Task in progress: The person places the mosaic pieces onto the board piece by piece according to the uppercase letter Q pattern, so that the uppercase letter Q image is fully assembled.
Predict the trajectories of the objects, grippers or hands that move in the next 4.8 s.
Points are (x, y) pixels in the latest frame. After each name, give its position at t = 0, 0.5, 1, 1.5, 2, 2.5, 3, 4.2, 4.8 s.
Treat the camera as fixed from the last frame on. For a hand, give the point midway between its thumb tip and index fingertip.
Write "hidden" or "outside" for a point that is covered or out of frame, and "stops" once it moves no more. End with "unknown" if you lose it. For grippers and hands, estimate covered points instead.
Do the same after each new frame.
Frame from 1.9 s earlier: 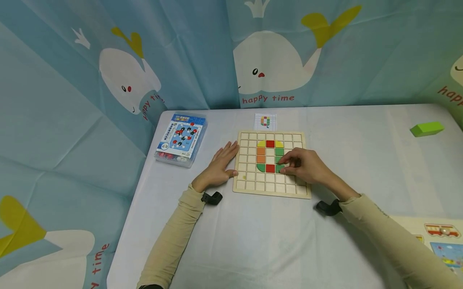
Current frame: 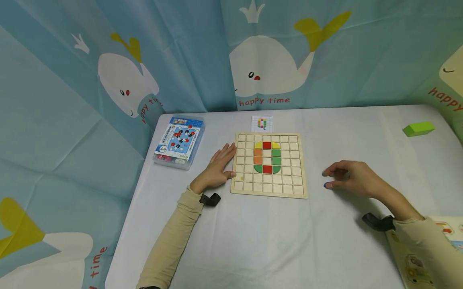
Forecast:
blue semicircle mosaic piece: (327, 185) (325, 182) (322, 169) (313, 169) (305, 170) (292, 172) (281, 175) (276, 177) (277, 179)
right hand: (335, 181) (335, 183) (334, 170) (321, 171) (313, 172) (301, 176) (290, 179) (288, 182) (289, 184)

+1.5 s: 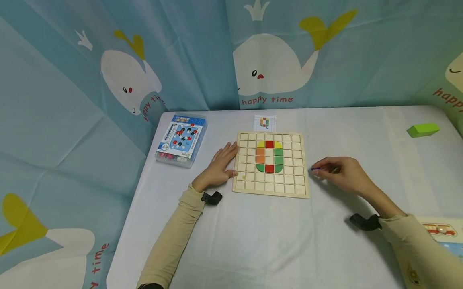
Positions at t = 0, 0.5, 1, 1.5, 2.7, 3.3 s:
blue semicircle mosaic piece: (315, 169) (308, 169) (294, 172) (283, 174) (278, 177) (279, 178)
right hand: (323, 171) (315, 172) (303, 176) (292, 179) (290, 181) (291, 183)

